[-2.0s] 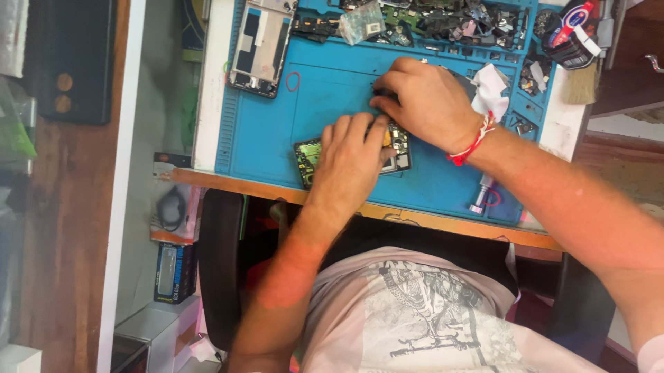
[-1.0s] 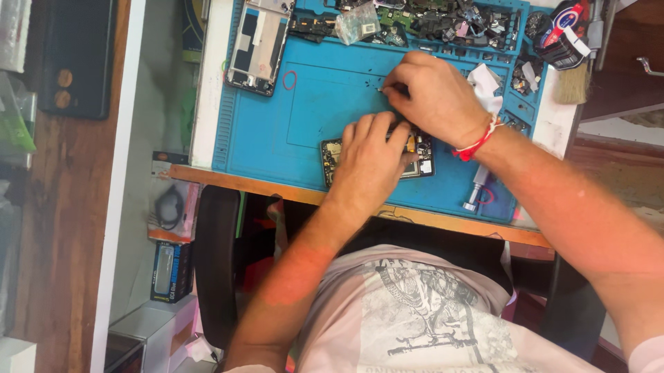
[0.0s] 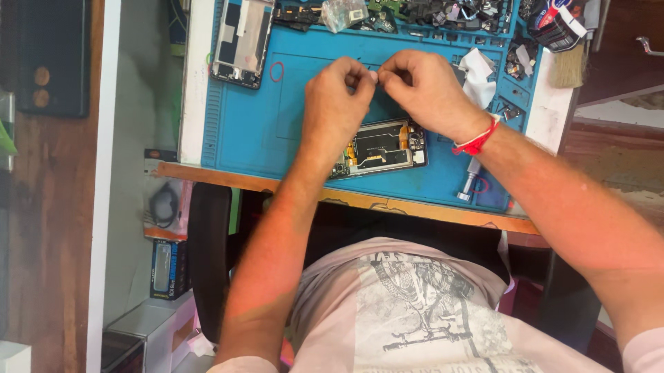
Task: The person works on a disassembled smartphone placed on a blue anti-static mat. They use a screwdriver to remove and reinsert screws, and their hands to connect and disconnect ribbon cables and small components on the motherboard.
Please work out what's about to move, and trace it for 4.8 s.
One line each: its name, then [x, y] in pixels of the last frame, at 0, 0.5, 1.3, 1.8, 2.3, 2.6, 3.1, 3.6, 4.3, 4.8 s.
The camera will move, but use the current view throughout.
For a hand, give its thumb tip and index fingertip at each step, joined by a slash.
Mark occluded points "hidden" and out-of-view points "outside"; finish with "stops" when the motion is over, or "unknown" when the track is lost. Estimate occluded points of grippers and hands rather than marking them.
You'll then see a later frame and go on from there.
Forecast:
tiny metal phone component: [376, 76] [376, 83] [374, 83] [390, 105] [423, 139] [416, 141] stops
left hand: [373, 73]/[365, 82] [370, 73]/[365, 85] [369, 74]/[370, 85] [388, 97]/[386, 109] [388, 109]/[383, 111] [379, 113]/[375, 114] [378, 114]/[374, 114] [379, 116]/[374, 118] stops
right hand: [384, 78]/[384, 77] [382, 78]/[382, 70] [380, 88]/[384, 81] [405, 119]/[398, 107] [436, 146]/[432, 136] [428, 148]/[422, 138] [424, 154]/[419, 145] [420, 159]/[416, 147] [425, 151]/[420, 141] [420, 153]/[418, 144]

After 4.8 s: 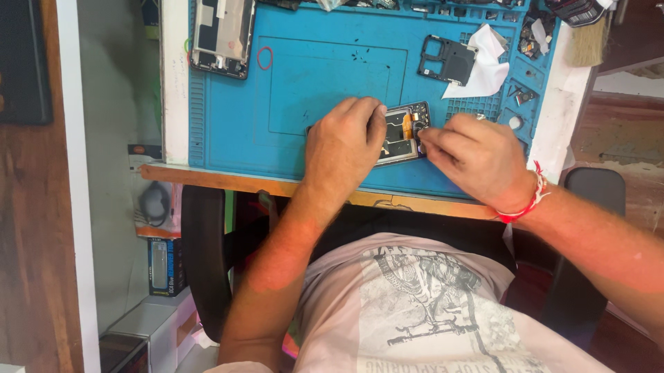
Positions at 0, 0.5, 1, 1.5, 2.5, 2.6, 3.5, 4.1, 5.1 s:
left hand: [383, 109]/[376, 111] [383, 108]/[377, 113] [384, 109]/[377, 114] [383, 109]/[377, 116] [390, 125]/[388, 119] [390, 128]/[390, 121] [403, 152]/[409, 142] [401, 147]/[401, 136] [392, 149]/[415, 132]
right hand: [426, 144]/[423, 135] [432, 151]/[423, 140] [434, 152]/[423, 139] [436, 155]/[419, 140] [443, 144]/[423, 134] [445, 142]/[422, 133] [443, 131]/[418, 129] [445, 134]/[417, 128] [446, 141]/[421, 129]

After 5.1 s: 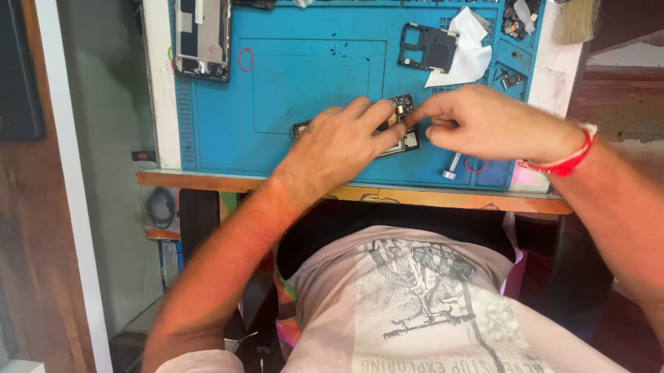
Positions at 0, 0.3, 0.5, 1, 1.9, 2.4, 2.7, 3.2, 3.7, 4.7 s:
silver precision screwdriver: [458, 155] [458, 155] [466, 145] [479, 144] [455, 143] [465, 137] [471, 83] outside outside [448, 94]
left hand: [378, 145]/[400, 126] [377, 143]/[399, 128] [381, 139]/[400, 127] [384, 138]/[399, 128] [383, 138]/[399, 127] [384, 153]/[402, 133] [395, 160]/[399, 135] [394, 153]/[400, 130] [386, 156]/[398, 133] [389, 144]/[395, 135]
right hand: [434, 134]/[410, 123] [483, 156]/[450, 139] [498, 183]/[455, 141] [457, 150]/[453, 123] [436, 150]/[429, 130] [444, 143]/[437, 125] [439, 102]/[442, 81] [348, 4]/[359, 9] [353, 7]/[359, 2] [437, 118]/[488, 52]

